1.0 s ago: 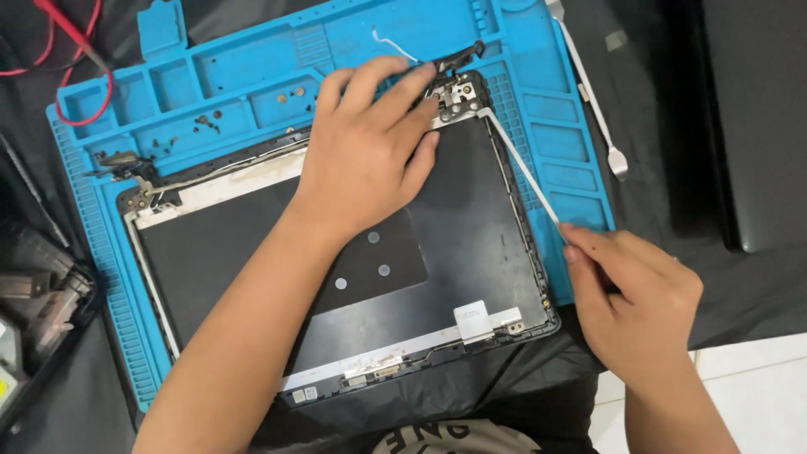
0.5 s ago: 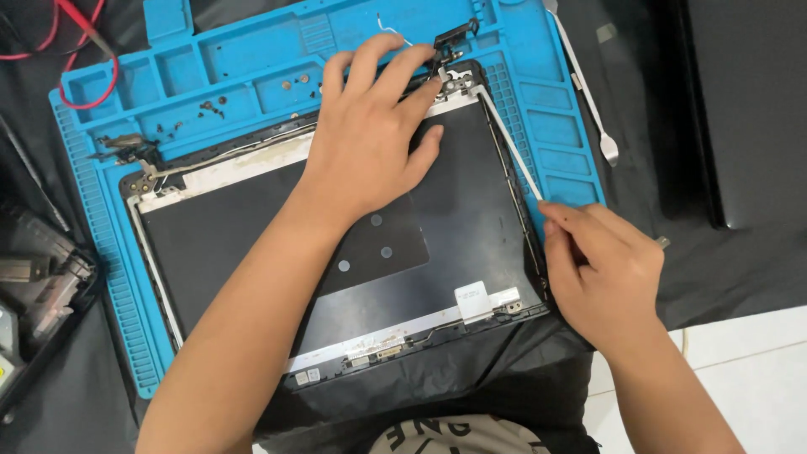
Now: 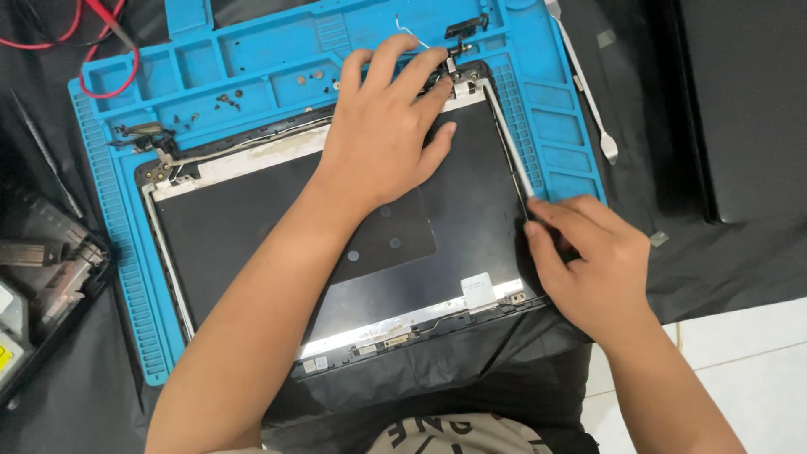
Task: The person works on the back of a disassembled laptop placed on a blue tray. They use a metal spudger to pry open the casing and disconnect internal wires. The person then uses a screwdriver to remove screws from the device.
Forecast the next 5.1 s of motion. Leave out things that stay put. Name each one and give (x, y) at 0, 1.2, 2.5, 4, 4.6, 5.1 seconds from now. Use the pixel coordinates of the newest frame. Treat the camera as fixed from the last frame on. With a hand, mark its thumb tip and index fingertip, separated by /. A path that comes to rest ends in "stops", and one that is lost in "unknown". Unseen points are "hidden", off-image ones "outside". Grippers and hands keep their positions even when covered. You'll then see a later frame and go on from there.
long metal hinge bracket: (512, 150) (501, 156) (508, 164) stops
right hand: (533, 225)/(533, 203) (500, 150)/(505, 109) (502, 183)/(535, 195) (527, 234)/(541, 196) (520, 252)/(535, 209) (523, 244)/(545, 205)

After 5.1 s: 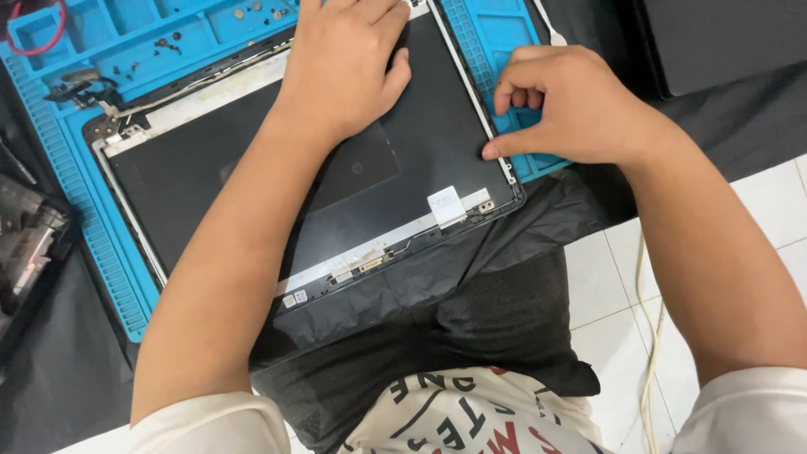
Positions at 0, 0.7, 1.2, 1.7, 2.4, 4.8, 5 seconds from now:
left hand: (392, 58)/(393, 26) (397, 66)/(388, 22) (401, 62)/(385, 19) outside outside (165, 46)/(161, 50) (165, 42)/(157, 46)

